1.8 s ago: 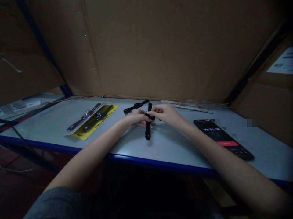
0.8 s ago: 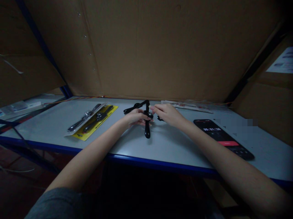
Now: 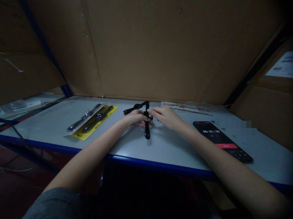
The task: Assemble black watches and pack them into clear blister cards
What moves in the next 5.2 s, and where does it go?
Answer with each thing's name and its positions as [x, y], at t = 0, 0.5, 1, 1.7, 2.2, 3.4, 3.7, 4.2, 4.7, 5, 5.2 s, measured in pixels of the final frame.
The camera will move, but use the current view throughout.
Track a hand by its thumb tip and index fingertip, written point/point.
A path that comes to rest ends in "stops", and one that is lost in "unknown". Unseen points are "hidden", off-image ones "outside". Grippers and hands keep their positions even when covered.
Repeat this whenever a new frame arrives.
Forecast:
black two-handled spokeshave: [147, 120] [147, 120] [147, 120] [147, 120] [147, 120] [143, 114] [142, 114] [143, 115] [147, 116] [151, 117] [150, 117]
clear plastic blister: hidden hidden hidden hidden hidden [186, 105] [186, 105] [187, 106] [192, 91] [155, 124] [154, 122]
left hand: [151, 121]/[149, 116] [151, 121]/[148, 115] [151, 121]/[149, 116] [151, 121]/[149, 116] [152, 121]/[150, 117] [148, 113]/[145, 110] [147, 112]/[145, 110] [147, 113]/[145, 111] [145, 113]/[149, 113] [146, 102]/[153, 112] [151, 107]/[154, 112]
right hand: [150, 112]/[153, 119] [149, 112]/[154, 117] [150, 112]/[152, 118] [150, 113]/[153, 119] [149, 115]/[153, 119] [196, 104]/[192, 99] [203, 108]/[199, 105] [206, 110]/[199, 106] [197, 92]/[187, 90] [159, 115]/[149, 115] [159, 117]/[149, 112]

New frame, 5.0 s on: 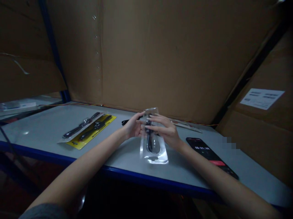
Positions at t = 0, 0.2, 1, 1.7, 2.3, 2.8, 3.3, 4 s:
black two-handled spokeshave: [149, 130] [148, 129] [149, 130] [148, 134] [151, 152] [152, 131] [142, 117] [151, 126]
clear plastic blister: [153, 136] [152, 134] [148, 134] [162, 124] [148, 156] [153, 132] [142, 117] [153, 128]
left hand: [145, 115]/[151, 125] [150, 120]/[152, 125] [153, 134]/[152, 126] [144, 113]/[153, 130] [156, 146]/[157, 148] [154, 137]/[155, 129] [150, 120]/[144, 116] [145, 112]/[149, 118]
right hand: [157, 128]/[148, 127] [157, 130]/[148, 125] [154, 126]/[155, 120] [168, 118]/[159, 110] [153, 144]/[144, 128] [173, 112]/[173, 107] [165, 115]/[156, 118] [153, 127]/[151, 117]

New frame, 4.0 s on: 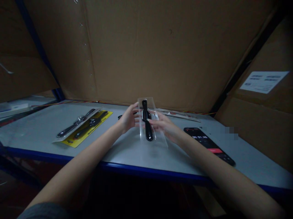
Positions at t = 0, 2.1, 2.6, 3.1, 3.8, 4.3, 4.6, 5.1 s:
black two-handled spokeshave: [146, 119] [136, 122] [136, 122] [136, 123] [138, 124] [132, 118] [130, 117] [111, 109]
clear plastic blister: [149, 122] [137, 123] [137, 123] [137, 125] [140, 131] [134, 119] [132, 118] [111, 108]
yellow and white backing card: hidden [181, 119] [180, 115] [186, 111] [155, 111] [150, 118] [161, 122] [168, 132]
left hand: [140, 106]/[145, 112] [140, 119]/[139, 116] [140, 119]/[139, 116] [140, 120]/[140, 118] [140, 109]/[146, 115] [142, 118]/[138, 112] [132, 109]/[133, 110] [112, 104]/[109, 104]
right hand: [148, 121]/[147, 111] [182, 117]/[183, 119] [185, 113]/[185, 113] [191, 110]/[189, 109] [170, 105]/[164, 105] [159, 115]/[154, 106] [154, 120]/[158, 119] [160, 126]/[160, 127]

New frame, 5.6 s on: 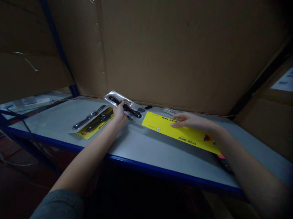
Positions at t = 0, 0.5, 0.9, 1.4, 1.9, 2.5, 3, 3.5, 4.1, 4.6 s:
black two-handled spokeshave: [127, 105] [138, 105] [139, 100] [140, 93] [140, 85] [120, 115] hidden hidden [113, 116] [113, 116]
black two-handled spokeshave: [142, 110] [142, 110] [142, 110] [142, 110] [142, 110] [142, 110] [142, 110] [139, 109] [125, 97] [122, 104]
clear plastic blister: [127, 104] [137, 103] [153, 95] [146, 92] [137, 87] [118, 116] [115, 120] stops
yellow and white backing card: [181, 131] [165, 134] [158, 127] [158, 125] [135, 91] [117, 118] [114, 121] stops
right hand: [172, 125]/[170, 125] [156, 125]/[158, 124] [154, 120]/[156, 129] [158, 116]/[161, 131] [171, 105]/[166, 122] [169, 107]/[167, 121] [166, 109]/[166, 122] [164, 111]/[165, 123] [139, 123]/[137, 119] [139, 122]/[133, 120]

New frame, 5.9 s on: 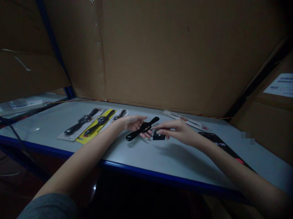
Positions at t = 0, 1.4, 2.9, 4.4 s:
black two-handled spokeshave: [144, 128] [153, 133] [151, 130] [154, 133]
flat metal blade: [159, 134] [152, 130] [146, 128] [151, 131]
small black cap plate: [168, 127] [168, 127] [169, 125] [152, 131]
left hand: [149, 117]/[153, 130] [152, 136]/[157, 137] [151, 120]/[154, 132] [151, 137]/[157, 137]
right hand: [160, 135]/[154, 133] [168, 115]/[169, 116] [167, 128]/[165, 125] [179, 134]/[178, 127]

